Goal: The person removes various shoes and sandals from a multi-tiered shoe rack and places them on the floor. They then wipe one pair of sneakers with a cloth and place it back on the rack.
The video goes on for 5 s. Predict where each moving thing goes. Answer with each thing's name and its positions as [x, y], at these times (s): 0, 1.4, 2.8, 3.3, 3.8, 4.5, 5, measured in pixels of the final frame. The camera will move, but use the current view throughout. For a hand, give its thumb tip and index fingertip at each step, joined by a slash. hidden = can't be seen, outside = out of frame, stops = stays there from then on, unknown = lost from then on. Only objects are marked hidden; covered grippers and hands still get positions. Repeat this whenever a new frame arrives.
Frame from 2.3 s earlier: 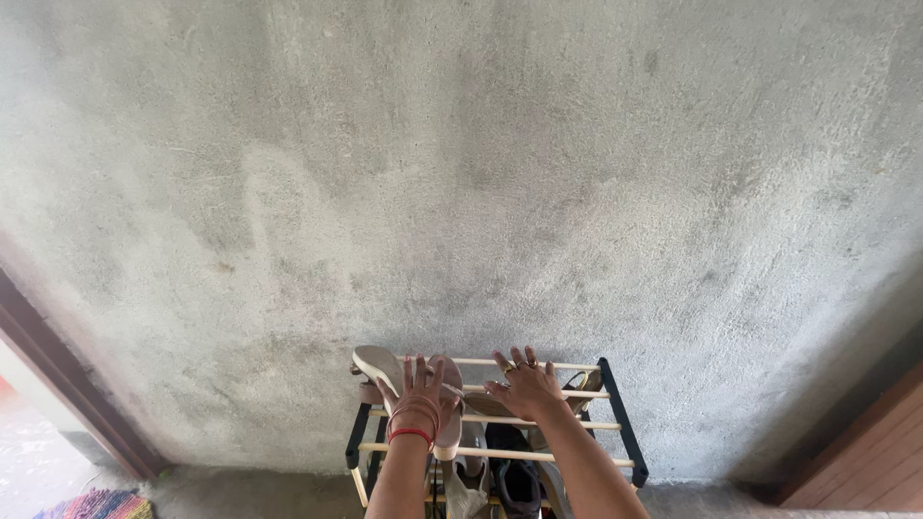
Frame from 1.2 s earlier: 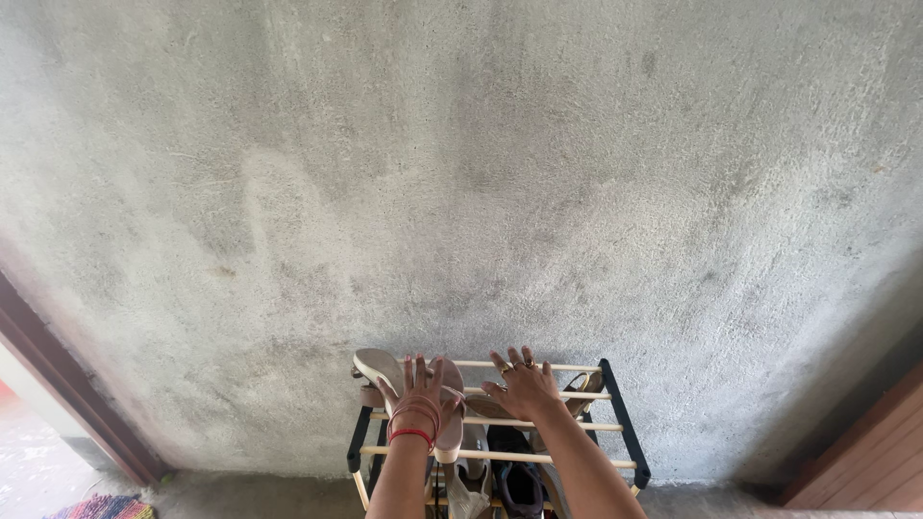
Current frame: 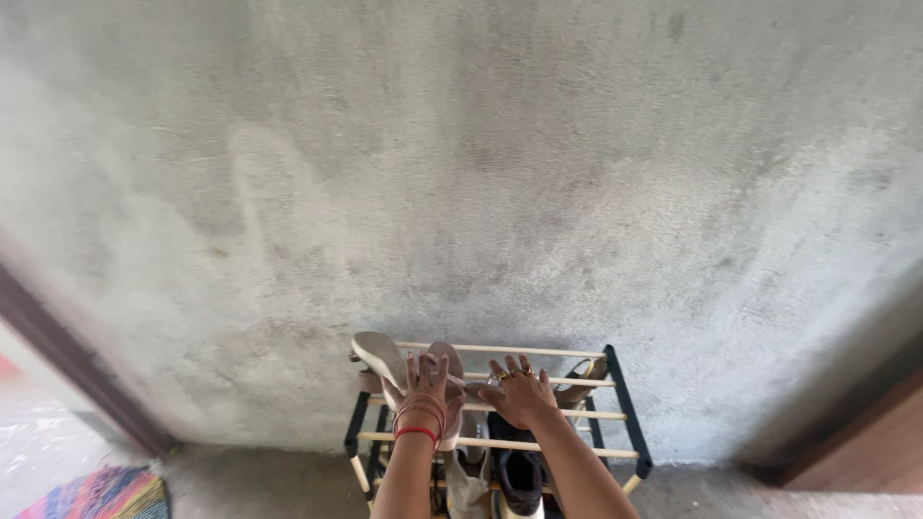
left hand: [463, 404]/[444, 358] [446, 464]/[430, 419] [509, 500]/[487, 451] outside/[465, 482] outside/[451, 512] outside outside/[445, 518]
right hand: [478, 394]/[493, 360] [460, 466]/[474, 428] [530, 475]/[536, 436] [508, 515]/[515, 477] outside outside outside/[470, 517]

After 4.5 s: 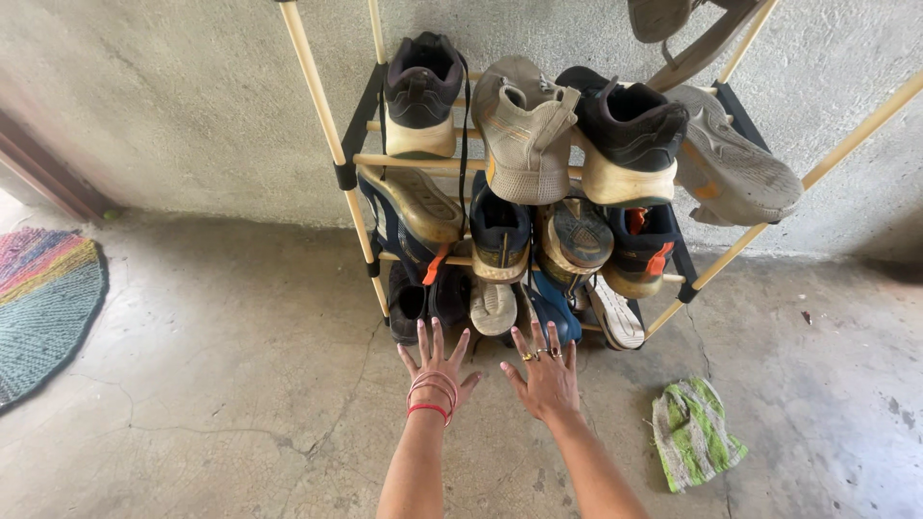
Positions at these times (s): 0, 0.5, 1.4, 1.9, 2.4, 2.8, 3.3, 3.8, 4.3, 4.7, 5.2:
left hand: [481, 379]/[466, 329] [470, 308]/[451, 251] outside unknown
right hand: [503, 365]/[515, 326] [482, 286]/[496, 238] outside unknown

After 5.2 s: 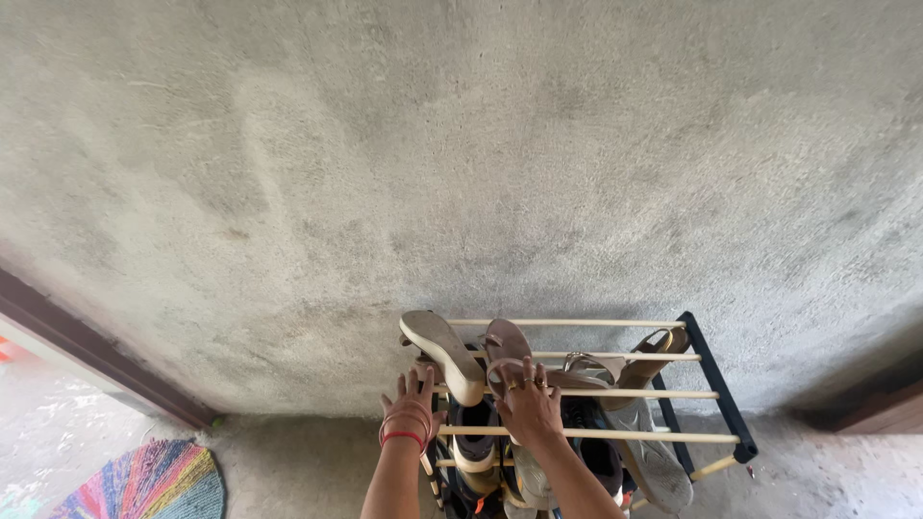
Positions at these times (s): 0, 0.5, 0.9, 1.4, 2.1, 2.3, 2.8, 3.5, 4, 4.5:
mauve wedge sandal: [443, 353] [443, 353] [443, 353] [451, 352] [452, 360] [460, 365] [501, 389] [573, 422] [686, 439] [727, 409]
mauve wedge sandal: [508, 360] [508, 360] [508, 360] [514, 364] [509, 359] [525, 357] [567, 355] [623, 390] [728, 410] [772, 406]
left hand: [444, 415]/[430, 366] [429, 369]/[397, 387] [436, 370]/[436, 388] [435, 357]/[436, 355] [440, 357]/[430, 359] [449, 361]/[441, 359] [490, 370]/[483, 370] [555, 404]/[548, 399] [660, 430]/[651, 425] [704, 419]/[696, 413]
right hand: [499, 403]/[505, 365] [490, 403]/[513, 363] [507, 417]/[517, 369] [512, 414]/[520, 364] [523, 406]/[524, 352] [541, 412]/[541, 349] [588, 416]/[588, 394] [645, 460]/[645, 443] [770, 484]/[759, 460] [792, 473]/[795, 450]

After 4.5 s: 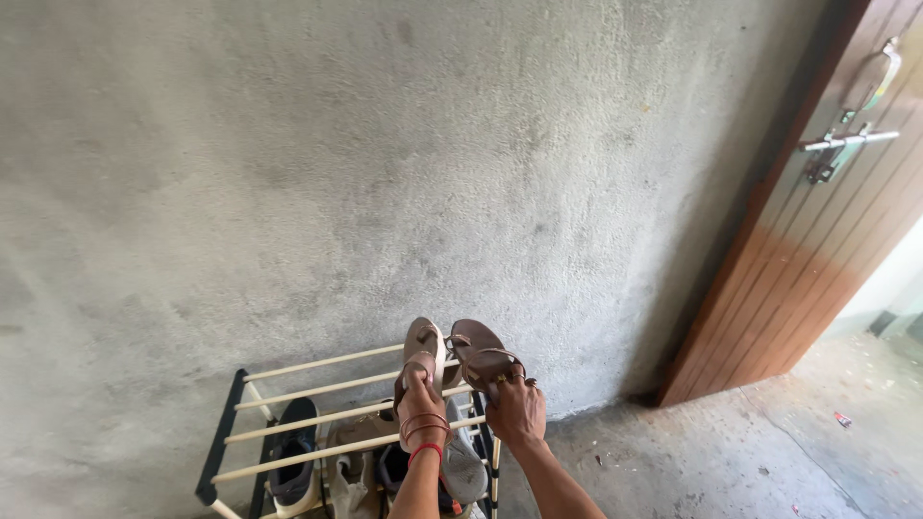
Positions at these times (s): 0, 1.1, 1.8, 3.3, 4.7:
mauve wedge sandal: [421, 359] [559, 411] [555, 471] [544, 475] [544, 475]
mauve wedge sandal: [486, 358] [599, 404] [595, 470] [570, 461] [570, 461]
left hand: [428, 379]/[423, 376] [562, 420]/[559, 417] [555, 472]/[553, 467] [544, 480]/[538, 458] [548, 367]/[525, 335]
right hand: [494, 404]/[498, 386] [607, 439]/[609, 427] [592, 486]/[599, 481] [553, 478]/[554, 460] [556, 339]/[558, 319]

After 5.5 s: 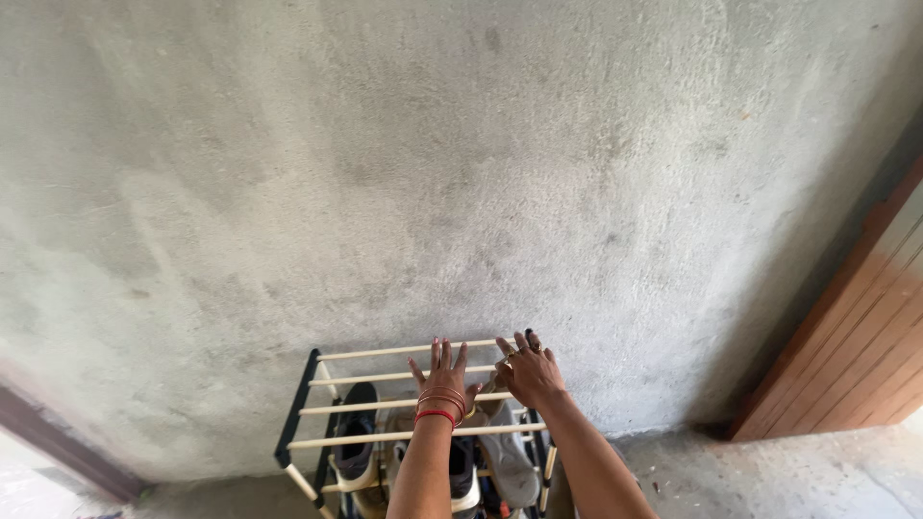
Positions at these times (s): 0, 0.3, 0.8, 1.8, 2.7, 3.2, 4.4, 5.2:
grey sneaker: [397, 454] [397, 454] [397, 454] [397, 454] [397, 454] [397, 454] [416, 449] [419, 451]
left hand: [478, 386]/[462, 344] [440, 406]/[423, 362] [421, 435]/[399, 390] [414, 420]/[400, 381] [423, 470]/[414, 423] [450, 499]/[432, 454] [445, 482]/[427, 458] [449, 480]/[431, 457]
right hand: [500, 365]/[500, 337] [468, 376]/[471, 347] [454, 404]/[454, 373] [453, 398]/[458, 374] [455, 458]/[463, 457] [491, 486]/[498, 479] [460, 494]/[476, 463] [461, 480]/[464, 469]

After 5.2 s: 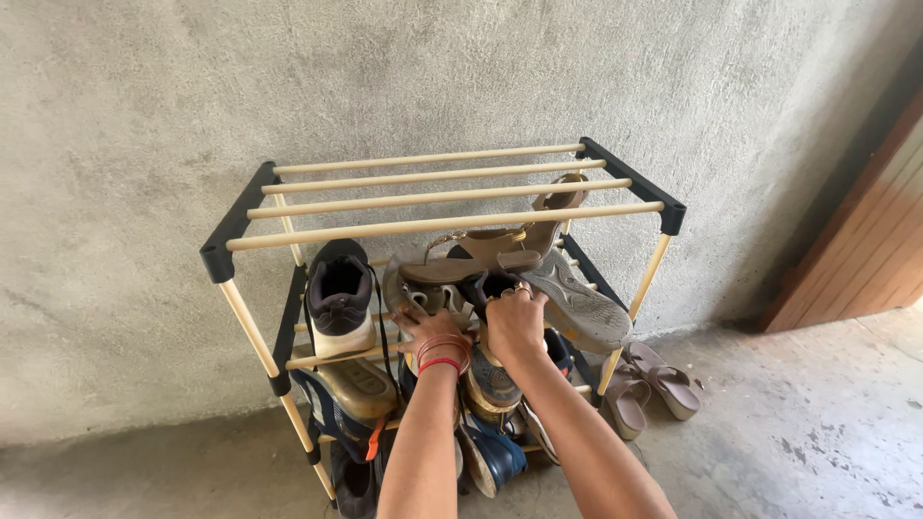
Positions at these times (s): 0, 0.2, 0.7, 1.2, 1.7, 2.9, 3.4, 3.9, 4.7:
grey sneaker: [424, 307] [422, 305] [418, 318] [450, 338] [528, 358] [686, 400] [670, 432] [666, 434] [715, 425]
black sneaker with white sole: [493, 303] [497, 308] [504, 330] [581, 367] [716, 394] [770, 411] [729, 429] [720, 432] [761, 443]
left hand: [478, 337]/[444, 314] [476, 338]/[443, 316] [453, 348]/[441, 320] [521, 330]/[495, 315] [630, 318]/[585, 295] [737, 431]/[724, 413] [700, 472]/[701, 468] [713, 513]/[701, 488] [628, 410]/[621, 378]
right hand: [502, 324]/[503, 312] [505, 328]/[506, 308] [505, 362]/[515, 336] [549, 385]/[562, 338] [681, 386]/[672, 351] [758, 416]/[768, 415] [726, 479]/[725, 477] [723, 498]/[723, 494] [656, 421]/[654, 394]

